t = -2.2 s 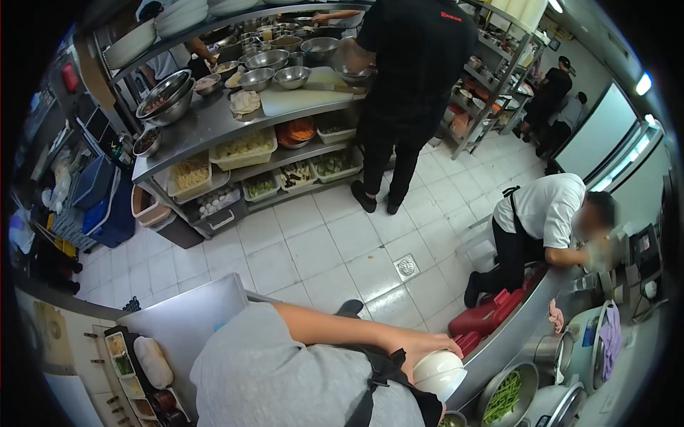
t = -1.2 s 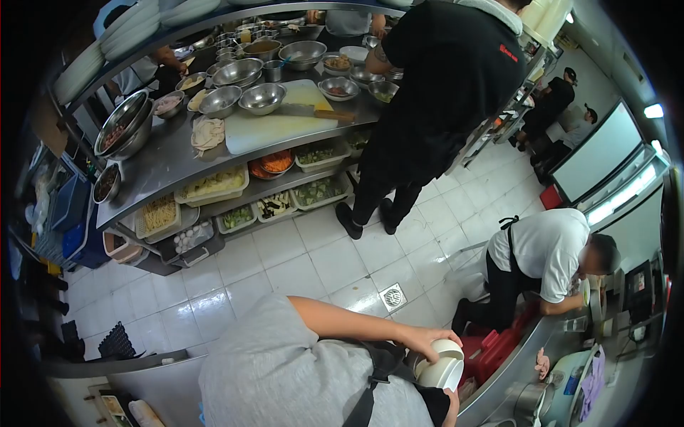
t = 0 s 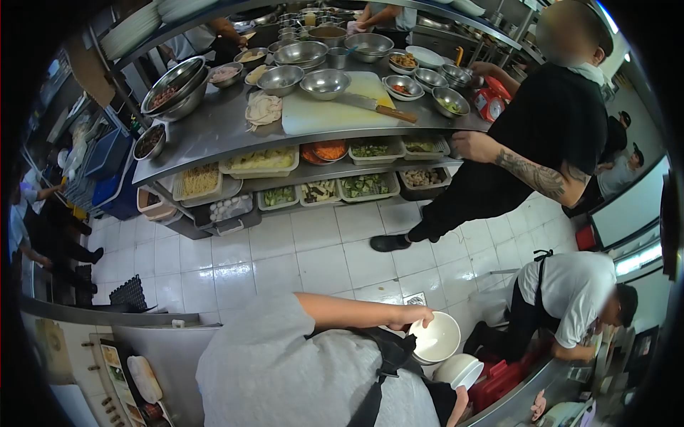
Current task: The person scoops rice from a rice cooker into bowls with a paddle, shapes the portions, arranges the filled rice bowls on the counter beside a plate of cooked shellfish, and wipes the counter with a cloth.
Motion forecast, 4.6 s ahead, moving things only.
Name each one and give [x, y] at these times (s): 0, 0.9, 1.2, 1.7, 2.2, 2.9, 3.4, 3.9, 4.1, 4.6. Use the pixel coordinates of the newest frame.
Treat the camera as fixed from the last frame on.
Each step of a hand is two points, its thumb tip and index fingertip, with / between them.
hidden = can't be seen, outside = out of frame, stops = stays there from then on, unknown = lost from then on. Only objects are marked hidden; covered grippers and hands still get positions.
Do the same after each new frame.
white rice bowl: [468, 373] [455, 422] outside outside outside outside outside hidden hidden hidden
stack of cream bowls: [434, 337] [444, 363] [463, 403] [494, 425] outside outside outside hidden hidden hidden
left hand: [424, 327]/[441, 323] [437, 363]/[447, 365] [462, 399]/[468, 398] [503, 422]/[501, 426] outside outside outside outside [368, 425]/[376, 412] [370, 390]/[383, 382]
right hand: [457, 389]/[456, 389] outside/[448, 419] outside outside outside outside outside outside outside [385, 412]/[382, 409]

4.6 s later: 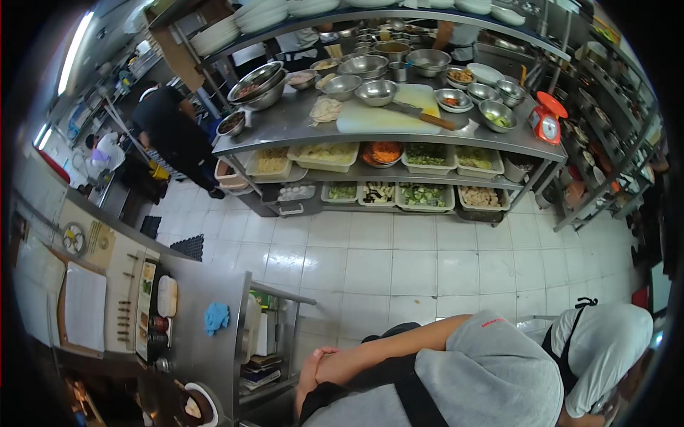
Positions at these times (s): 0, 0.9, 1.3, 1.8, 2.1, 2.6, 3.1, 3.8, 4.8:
left hand: [321, 349]/[340, 350] outside/[341, 419] [376, 333]/[397, 334] [493, 191]/[499, 208] [522, 172]/[519, 190] [529, 167]/[523, 178] [505, 92]/[506, 90] [461, 79]/[459, 76] [548, 391]/[547, 394]
right hand: [332, 386]/[333, 383] outside [382, 375]/[382, 370] [471, 225]/[468, 229] [490, 189]/[486, 191] [505, 161]/[504, 162] [514, 176]/[512, 177] [505, 151]/[503, 150] [551, 326]/[550, 328]

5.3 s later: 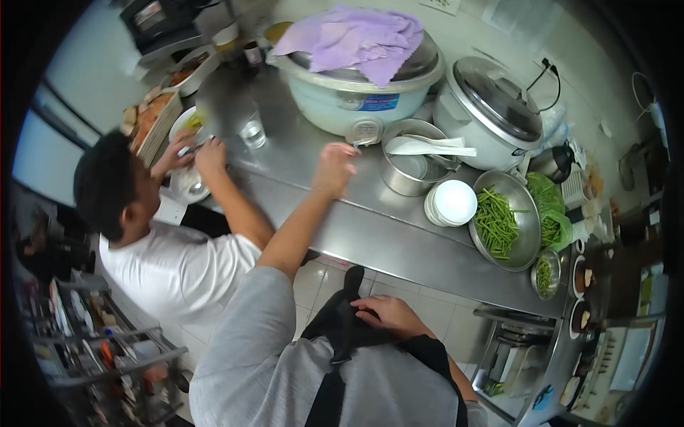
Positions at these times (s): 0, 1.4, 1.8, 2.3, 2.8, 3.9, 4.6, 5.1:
pink cloth: [346, 162] [334, 189] stops
plate with light brown dumpling steamer: [580, 276] [580, 276] [580, 276] [580, 276] [580, 276] [597, 261] stops
plate with dark brown dumpling steamer: [579, 318] [579, 318] [579, 318] [579, 318] [578, 316] [601, 296] stops
wooden clothespin: hidden [594, 277] [594, 277] [594, 277] [610, 271] [593, 247] [612, 317] [604, 378]
left hand: [349, 165]/[349, 150] [504, 268]/[503, 271] [568, 325]/[565, 328] [604, 276]/[604, 275] [608, 274]/[606, 270] [591, 253]/[592, 249] [609, 320]/[620, 309] [571, 356]/[574, 354]
right hand: [359, 315]/[356, 305] [500, 278]/[493, 280] [568, 351]/[567, 344] [563, 342]/[563, 344] [571, 332]/[570, 338] [599, 308]/[598, 311] [612, 323]/[612, 322] [604, 379]/[603, 380]

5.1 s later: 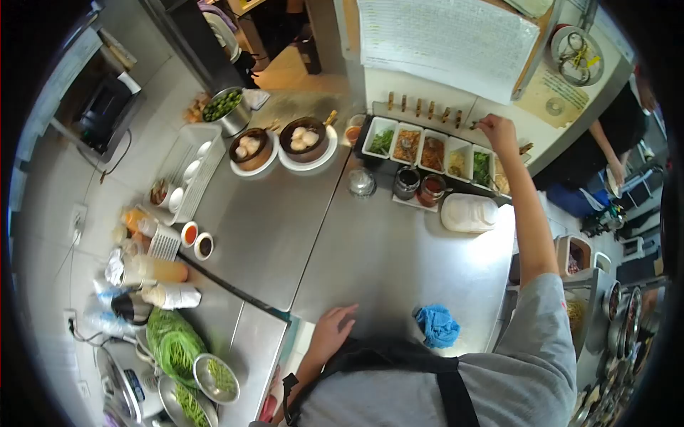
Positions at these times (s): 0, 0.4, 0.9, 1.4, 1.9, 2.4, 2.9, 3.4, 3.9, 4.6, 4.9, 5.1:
steel rice cooker lid: [115, 382] [115, 382] [115, 382] [115, 382] [115, 382] [115, 382] [118, 382] hidden outside hidden hidden hidden
left hand: [352, 321]/[354, 305] [356, 347]/[358, 330] outside/[298, 426] outside outside outside [102, 382]/[96, 374] unknown
right hand: [480, 126]/[482, 124] [485, 128]/[487, 122] outside outside outside outside outside outside outside outside outside outside

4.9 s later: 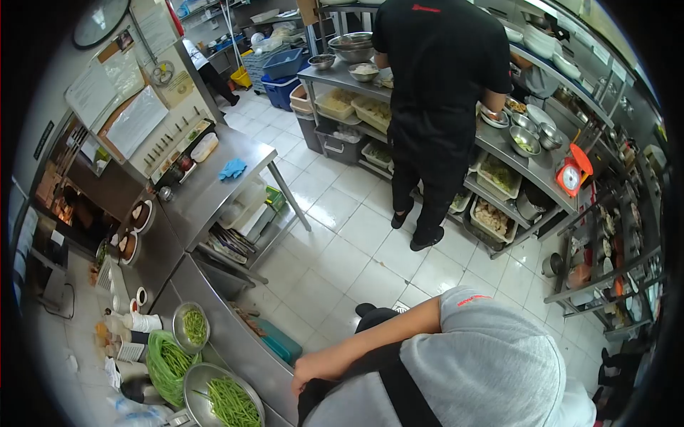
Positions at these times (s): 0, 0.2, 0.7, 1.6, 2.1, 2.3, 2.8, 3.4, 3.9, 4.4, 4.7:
left hand: [280, 371]/[267, 374] [282, 379]/[269, 385] outside outside outside outside outside outside unknown
right hand: [314, 391]/[302, 396] [315, 386]/[304, 392] [326, 374]/[318, 375] [350, 390]/[348, 396] outside outside outside outside outside outside outside

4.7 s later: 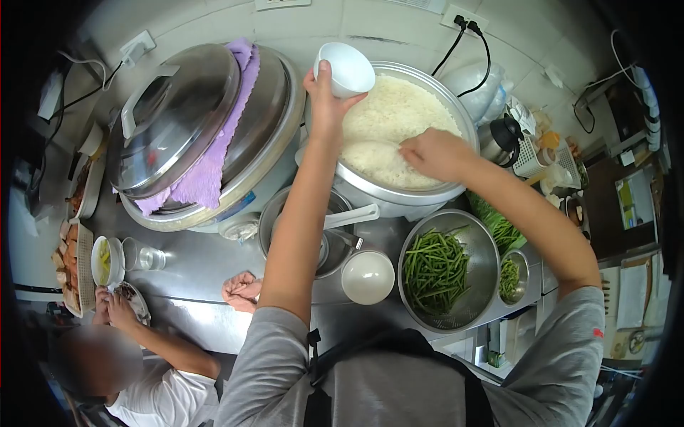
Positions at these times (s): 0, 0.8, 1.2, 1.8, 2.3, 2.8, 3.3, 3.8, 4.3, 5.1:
white rice bowl: [344, 70] [395, 99] [381, 101] [380, 105] [377, 109] [347, 90] [349, 89] [348, 90] [353, 94] [371, 99]
white plastic rice paddle: [379, 146] [431, 92] [406, 76] [405, 98] [394, 102] [424, 89] [403, 112] [383, 160] [427, 116] [409, 86]
left hand: [321, 63]/[320, 65] [377, 75]/[374, 81] [356, 76]/[371, 85] [352, 78]/[382, 88] [339, 82]/[380, 88] [313, 75]/[341, 75] [318, 74]/[336, 72] [328, 74]/[324, 75] [335, 75]/[330, 76] [336, 75]/[373, 78]
right hand: [410, 154]/[414, 156] [449, 85]/[460, 94] [432, 74]/[433, 68] [437, 102]/[436, 98] [448, 130]/[415, 101] [446, 93]/[445, 92] [428, 120]/[433, 121] [409, 163]/[413, 158] [441, 119]/[440, 129] [432, 132]/[428, 98]

